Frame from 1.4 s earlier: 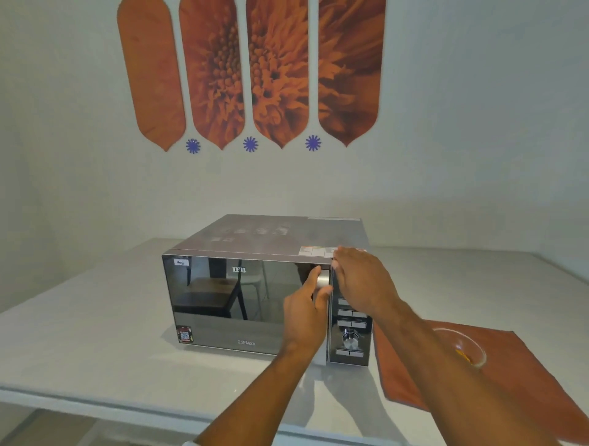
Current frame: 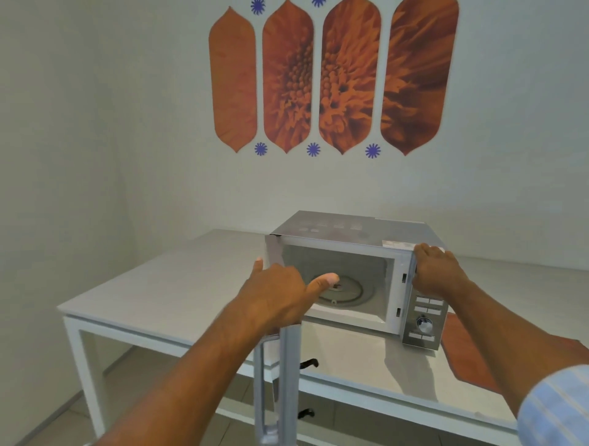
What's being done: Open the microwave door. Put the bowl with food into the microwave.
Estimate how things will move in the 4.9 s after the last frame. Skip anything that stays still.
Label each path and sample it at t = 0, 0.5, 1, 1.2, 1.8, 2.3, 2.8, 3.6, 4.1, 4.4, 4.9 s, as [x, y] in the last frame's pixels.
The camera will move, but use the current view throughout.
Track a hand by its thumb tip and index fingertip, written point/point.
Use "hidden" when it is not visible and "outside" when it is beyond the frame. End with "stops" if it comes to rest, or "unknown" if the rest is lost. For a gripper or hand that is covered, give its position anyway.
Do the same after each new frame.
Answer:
microwave door: [278, 338] [242, 337] [216, 323] stops
glass bowl with yellow food: [530, 343] [530, 343] [530, 343] [530, 343] [530, 343] [528, 347] [530, 344] [399, 324] [356, 296] [350, 284] [343, 280]
left hand: [335, 273]/[292, 315] [303, 305]/[254, 268] [359, 287]/[325, 254] [424, 289]/[400, 263] [511, 324]/[492, 313] [509, 343]/[508, 337] [499, 333]/[493, 327] [370, 316]/[378, 310] [331, 280]/[339, 284] [326, 263]/[338, 268] [321, 257]/[325, 268]
right hand: [416, 279]/[417, 253] [414, 281]/[417, 253] [418, 277]/[424, 251] [452, 269]/[468, 242] [559, 329]/[572, 321] [547, 346]/[536, 342] [553, 343]/[548, 332] [418, 327]/[425, 309] [371, 289]/[376, 283] [362, 278]/[360, 278] [355, 271]/[358, 270]

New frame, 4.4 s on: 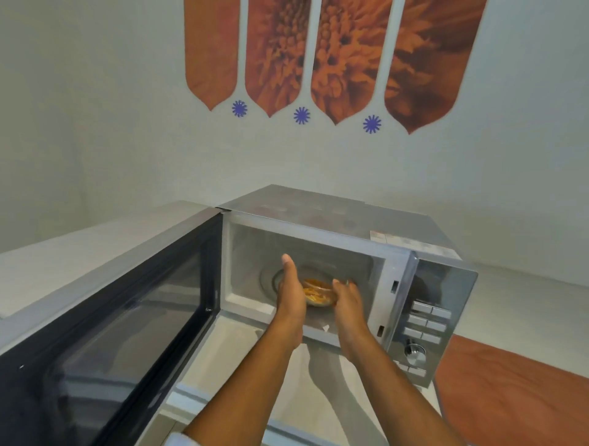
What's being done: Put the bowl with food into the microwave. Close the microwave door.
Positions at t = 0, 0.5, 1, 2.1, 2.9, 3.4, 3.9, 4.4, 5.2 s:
microwave door: [124, 338] [124, 338] [124, 338] [124, 338] [154, 346] [204, 363] [266, 320] [284, 297] [286, 289]
glass bowl with yellow food: [318, 289] [313, 279] [311, 275] [296, 277] [296, 277] [296, 277] hidden hidden hidden
left hand: [288, 255]/[306, 263] [286, 245]/[292, 261] [285, 242]/[291, 262] [287, 267]/[278, 239] [68, 301]/[84, 332] [124, 346]/[195, 315] [363, 345]/[348, 271] [415, 312]/[390, 247] [400, 288]/[387, 236]
right hand: [337, 281]/[335, 279] [330, 269]/[335, 267] [322, 264]/[327, 264] [426, 380]/[427, 362] [446, 436]/outside [449, 437]/outside [453, 411]/[457, 424] [455, 406]/[460, 404] [453, 407]/[465, 396]

